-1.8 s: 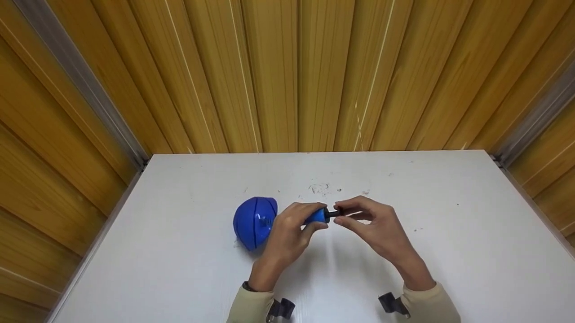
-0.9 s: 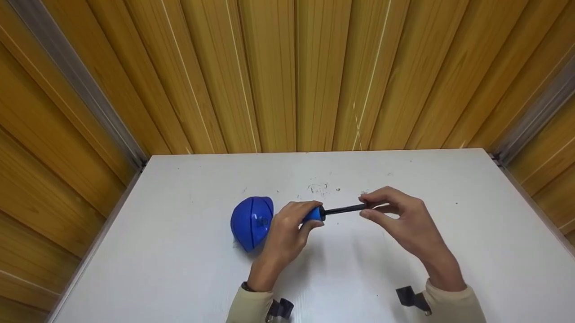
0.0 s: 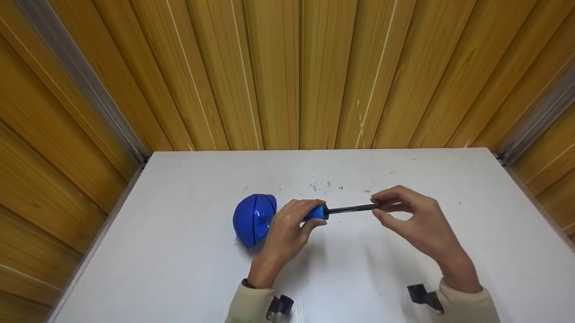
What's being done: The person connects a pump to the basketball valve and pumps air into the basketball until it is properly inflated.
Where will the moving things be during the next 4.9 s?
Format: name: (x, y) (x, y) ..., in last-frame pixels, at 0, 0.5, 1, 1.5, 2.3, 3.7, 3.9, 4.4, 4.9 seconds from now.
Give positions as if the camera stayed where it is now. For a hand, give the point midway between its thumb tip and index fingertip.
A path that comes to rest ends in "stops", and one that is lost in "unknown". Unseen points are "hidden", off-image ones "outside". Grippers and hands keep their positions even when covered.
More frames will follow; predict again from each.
right hand: (376, 211) (363, 217) (340, 218) (384, 208) (340, 215) (347, 215) (365, 207) (367, 207) (342, 216)

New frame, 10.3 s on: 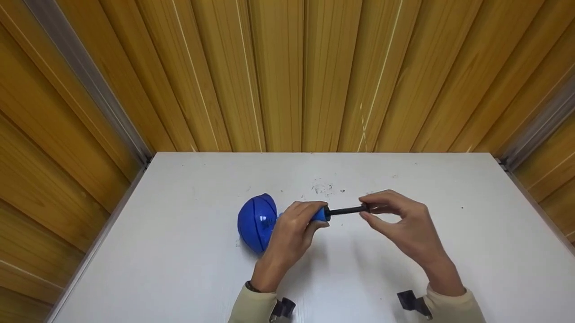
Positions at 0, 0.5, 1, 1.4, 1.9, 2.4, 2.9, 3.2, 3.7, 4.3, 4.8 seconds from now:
right hand: (366, 213) (375, 212) (345, 219) (383, 210) (352, 217) (353, 217) (388, 211) (356, 218) (351, 219) (376, 213) (344, 219)

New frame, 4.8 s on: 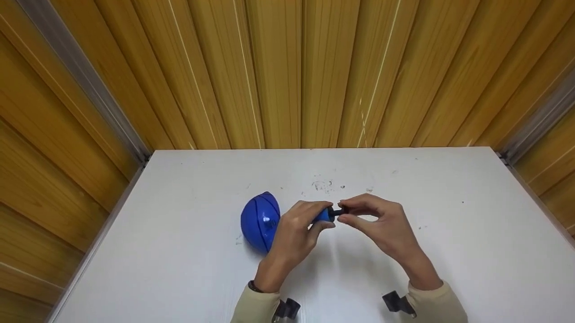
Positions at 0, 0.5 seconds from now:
right hand: (345, 216) (389, 205)

